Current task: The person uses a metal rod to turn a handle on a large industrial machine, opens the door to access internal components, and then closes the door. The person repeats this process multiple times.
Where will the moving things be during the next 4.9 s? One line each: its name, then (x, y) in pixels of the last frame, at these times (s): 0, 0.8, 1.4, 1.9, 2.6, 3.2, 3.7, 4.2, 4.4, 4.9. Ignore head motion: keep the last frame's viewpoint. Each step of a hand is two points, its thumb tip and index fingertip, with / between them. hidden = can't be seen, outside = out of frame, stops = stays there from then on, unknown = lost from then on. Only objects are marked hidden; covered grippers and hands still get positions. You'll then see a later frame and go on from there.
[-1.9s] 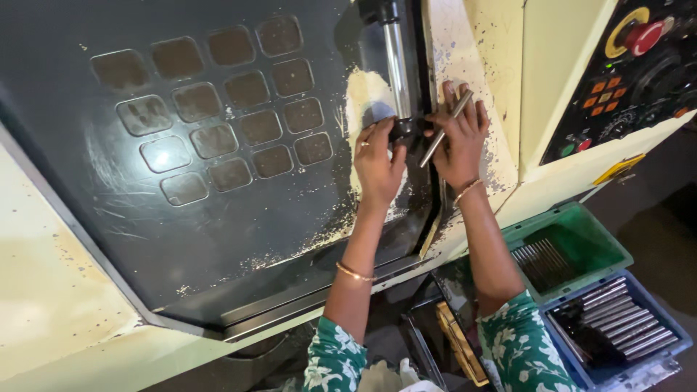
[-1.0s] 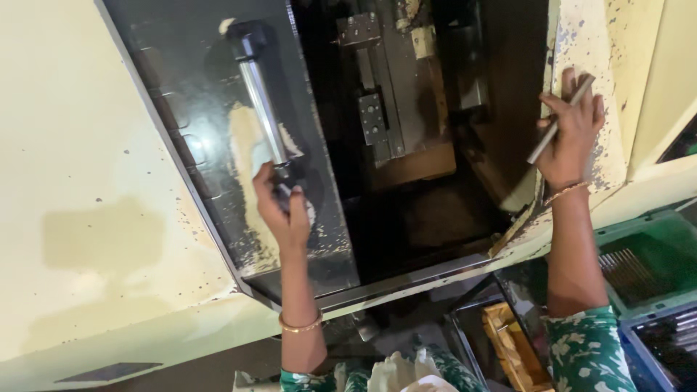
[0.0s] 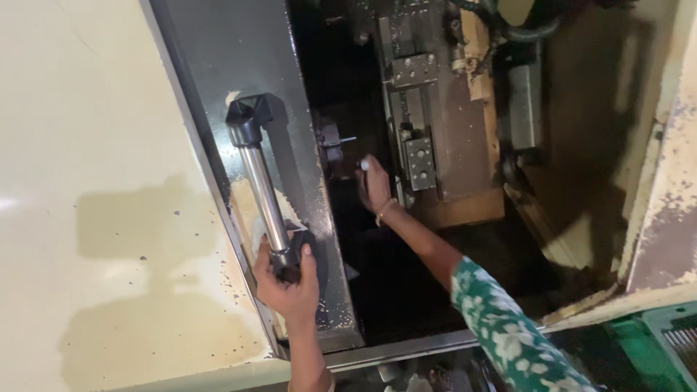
dark sliding machine door with handle: (267, 180) (352, 153) (382, 143) (316, 165) (312, 180) (314, 172) (313, 172) (310, 172) (311, 167) (314, 177)
shiny metal rod: (365, 176) (421, 127) (458, 106) (385, 127) (370, 136) (377, 134) stops
shiny metal rod: (345, 140) (401, 120) (447, 107) (380, 119) (383, 142) hidden hidden hidden hidden hidden
left hand: (305, 246)/(265, 237) (406, 205)/(376, 196) (435, 190)/(407, 182) (361, 211)/(334, 206) (344, 226)/(313, 220) (357, 216)/(330, 209) stops
right hand: (358, 166)/(362, 154) (409, 104)/(400, 105) (468, 89)/(456, 90) (381, 112)/(373, 113) (375, 147)/(380, 123) (392, 156)/(389, 123) (388, 156)/(389, 121) (383, 124)/(385, 117) (382, 119)/(383, 115) (410, 237)/(407, 230)

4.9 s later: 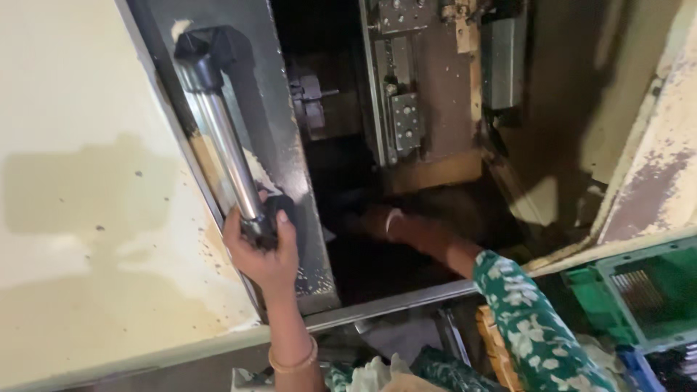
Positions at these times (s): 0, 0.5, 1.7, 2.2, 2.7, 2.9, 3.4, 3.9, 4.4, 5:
dark sliding machine door with handle: (234, 152) (257, 161) (460, 189) (487, 189) (503, 187) (525, 187) (514, 195) stops
shiny metal rod: hidden (533, 288) (674, 298) (592, 314) (572, 309) (565, 308) (552, 319) (541, 336) (537, 339) (568, 346)
small dark metal gauge: hidden hidden hidden hidden hidden hidden (529, 330) (503, 330) (516, 332) (541, 330)
left hand: (282, 212)/(239, 205) (307, 215)/(271, 213) (591, 174)/(565, 153) (631, 171)/(616, 140) (658, 173)/(651, 132) (682, 188)/(681, 138) (530, 323)/(527, 314) (488, 309)/(497, 319) (508, 306)/(512, 321) (527, 302)/(533, 316)
right hand: (366, 219)/(363, 210) (541, 302)/(532, 283) (675, 285)/(666, 279) (578, 314)/(593, 312) (563, 324)/(576, 308) (554, 325)/(564, 299) (556, 343)/(547, 307) (553, 340)/(548, 329) (554, 341)/(544, 335) (543, 351)/(554, 338)

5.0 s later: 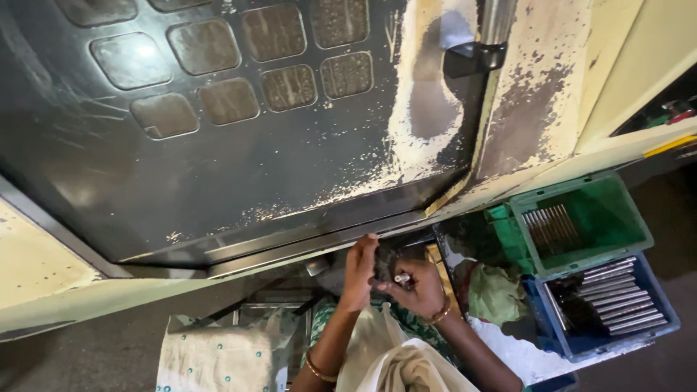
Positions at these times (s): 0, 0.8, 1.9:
shiny metal rod: (402, 279) (398, 267) (417, 272)
small dark metal gauge: (382, 265) (391, 258) (411, 262)
left hand: (371, 239)/(378, 252) (383, 235)/(389, 250) (405, 236)/(408, 254)
right hand: (377, 285)/(392, 272) (414, 271)/(411, 269) (401, 281)/(412, 274)

